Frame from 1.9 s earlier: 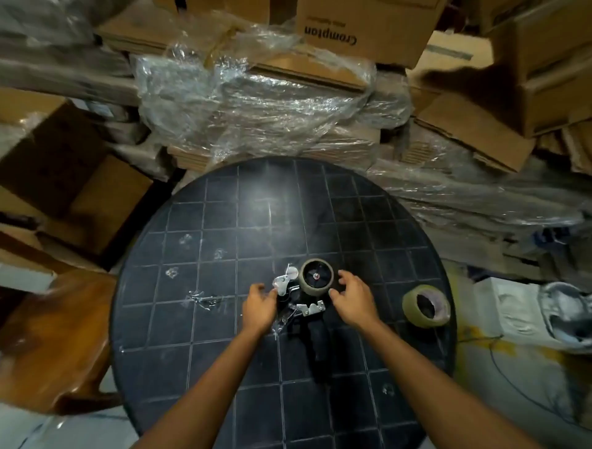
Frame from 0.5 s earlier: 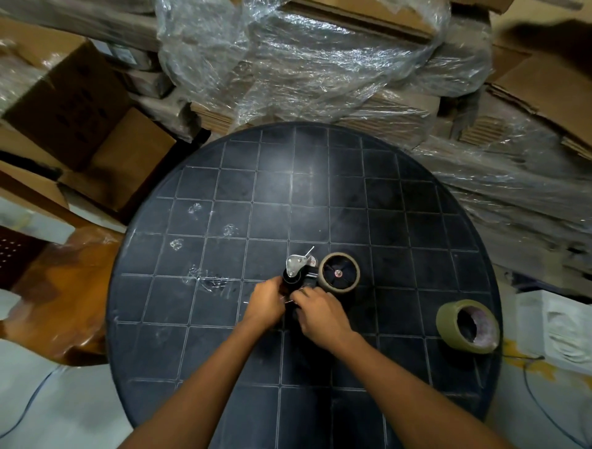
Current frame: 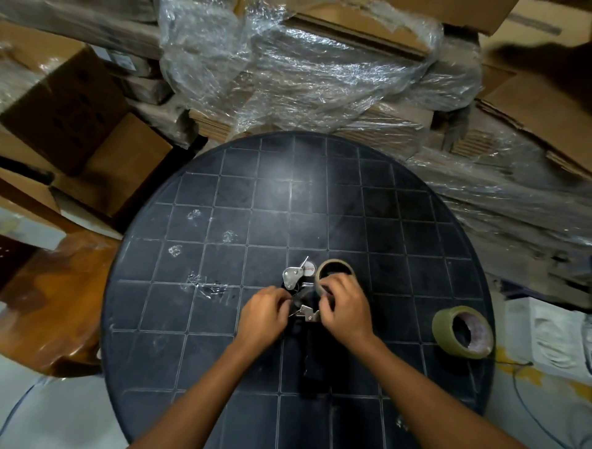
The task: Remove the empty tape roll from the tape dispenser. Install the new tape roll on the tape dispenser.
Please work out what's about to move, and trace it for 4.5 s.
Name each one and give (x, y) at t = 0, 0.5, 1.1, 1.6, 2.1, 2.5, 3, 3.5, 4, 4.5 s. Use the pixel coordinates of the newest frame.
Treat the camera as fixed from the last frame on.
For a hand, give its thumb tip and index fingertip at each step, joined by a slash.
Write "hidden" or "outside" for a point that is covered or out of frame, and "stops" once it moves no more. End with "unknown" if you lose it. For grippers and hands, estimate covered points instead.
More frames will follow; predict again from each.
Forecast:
black handheld tape dispenser: (306, 303) (318, 306) (316, 307) (315, 307) (314, 308) (321, 299) stops
nearly empty cardboard tape roll: (334, 275) (335, 279) (332, 281) (330, 280) (336, 281) (357, 280) (412, 264) (416, 241) (413, 246) (413, 246)
full yellowish tape roll: (462, 332) (462, 332) (462, 332) (462, 332) (462, 332) (462, 332) (462, 332) (462, 332) (459, 330) (415, 302)
left hand: (286, 300)/(290, 299) (332, 270)/(328, 269) (328, 268)/(324, 264) (329, 265)/(322, 260) (334, 267)/(325, 265) (328, 304)/(331, 292) (397, 260)/(398, 258) (415, 232)/(400, 242) (407, 264)/(401, 255) (381, 300)/(396, 325)
right hand: (324, 295)/(321, 285) (336, 283)/(339, 278) (339, 281)/(341, 280) (338, 281)/(340, 278) (352, 279)/(350, 278) (365, 276)/(369, 283) (424, 271)/(422, 272) (486, 301)/(479, 293) (482, 332)/(477, 325) (435, 304)/(437, 289)

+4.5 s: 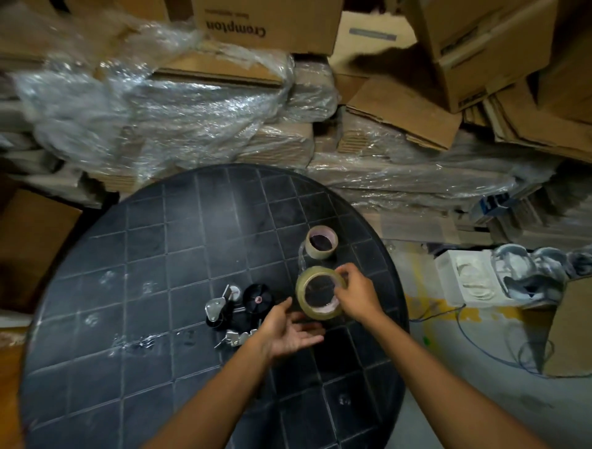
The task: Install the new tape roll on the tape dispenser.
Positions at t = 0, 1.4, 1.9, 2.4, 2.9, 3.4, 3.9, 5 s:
full yellowish tape roll: (320, 293) (243, 289) (256, 274) (274, 260) (260, 272) (244, 278) (230, 295) (260, 301)
left hand: (296, 301)/(316, 317) (222, 307)/(218, 305) (240, 292)/(236, 290) (259, 280)/(261, 279) (248, 303)/(245, 306) (230, 305)/(221, 298) (211, 320)/(210, 318) (186, 337)/(188, 340)
right hand: (335, 289)/(335, 276) (241, 286)/(262, 290) (254, 275)/(275, 277) (272, 261)/(294, 263) (272, 277)/(274, 274) (254, 275)/(262, 275) (239, 294)/(252, 295) (274, 291)/(264, 288)

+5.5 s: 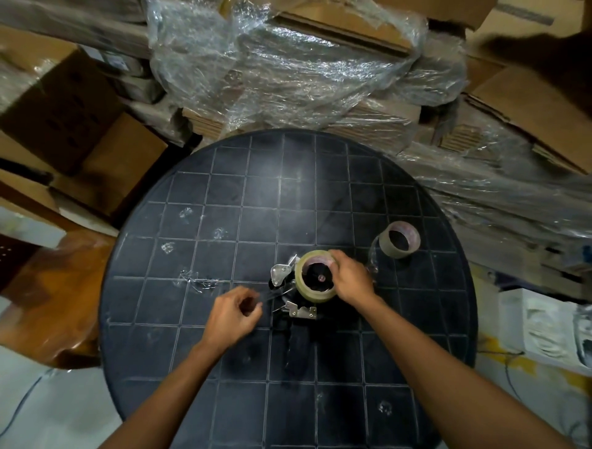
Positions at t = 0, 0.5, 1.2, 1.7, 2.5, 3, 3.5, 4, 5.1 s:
black handheld tape dispenser: (298, 304) (298, 304) (298, 304) (298, 304) (298, 304) (298, 304) (298, 304) (298, 304) (283, 297)
left hand: (260, 306)/(259, 303) (262, 314)/(268, 311) (261, 311)/(268, 307) (315, 245)/(314, 252) (322, 251)/(313, 257) (278, 303)/(293, 287) (281, 301)/(270, 303) (267, 300)/(264, 302) (251, 300)/(253, 293)
right hand: (331, 260)/(329, 252) (330, 255)/(326, 249) (331, 253)/(325, 249) (342, 249)/(329, 254) (338, 257)/(333, 260) (313, 277)/(314, 254) (330, 294)/(340, 282) (273, 318)/(292, 259) (272, 302)/(283, 271)

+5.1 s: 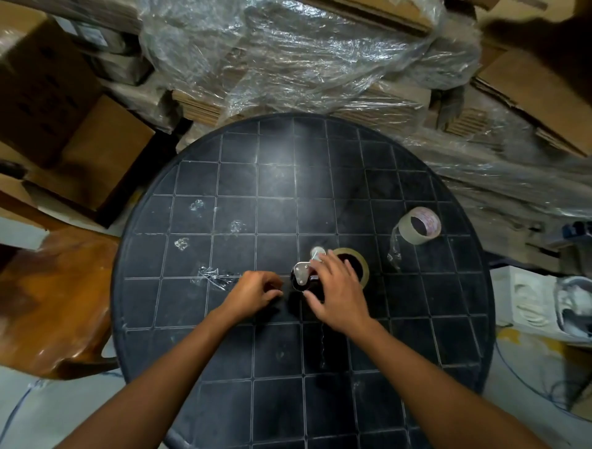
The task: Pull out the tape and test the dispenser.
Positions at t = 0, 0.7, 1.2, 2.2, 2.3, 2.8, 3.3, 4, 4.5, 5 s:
black handheld tape dispenser: (313, 289) (322, 285) (295, 257) (321, 279) (332, 281) (315, 255) (301, 251) (307, 270) (308, 272) (330, 281)
full yellowish tape roll: (350, 269) (344, 265) (288, 221) (313, 250) (327, 253) (321, 217) (303, 210) (300, 240) (298, 244) (316, 252)
left hand: (280, 294)/(280, 286) (282, 276)/(289, 279) (254, 237)/(260, 237) (264, 276)/(269, 252) (266, 278)/(270, 256) (273, 257)/(288, 268) (270, 256)/(275, 239) (264, 258)/(274, 240) (266, 274)/(273, 247) (272, 274)/(268, 245)
right hand: (306, 294)/(313, 262) (313, 312)/(311, 325) (302, 277)/(308, 273) (340, 298)/(340, 290) (352, 302)/(350, 296) (320, 278)/(325, 278) (308, 270)/(316, 271) (321, 282)/(329, 282) (325, 283)/(329, 280) (355, 290)/(358, 286)

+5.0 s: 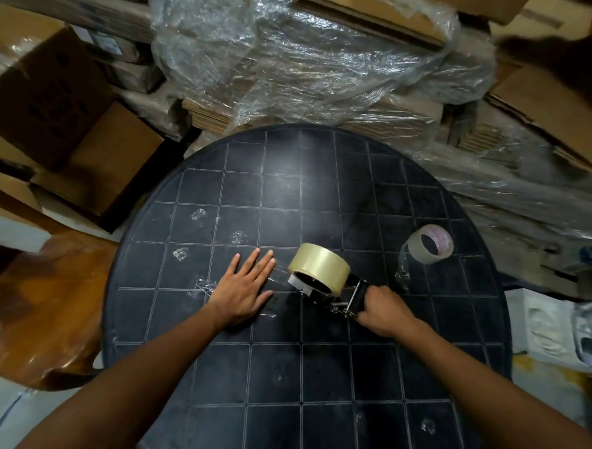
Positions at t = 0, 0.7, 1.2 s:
black handheld tape dispenser: (334, 300) (383, 291) (355, 284)
full yellowish tape roll: (319, 269) (366, 258) (384, 269)
right hand: (360, 312)/(363, 308) (407, 308)/(415, 312) (341, 306)/(343, 319)

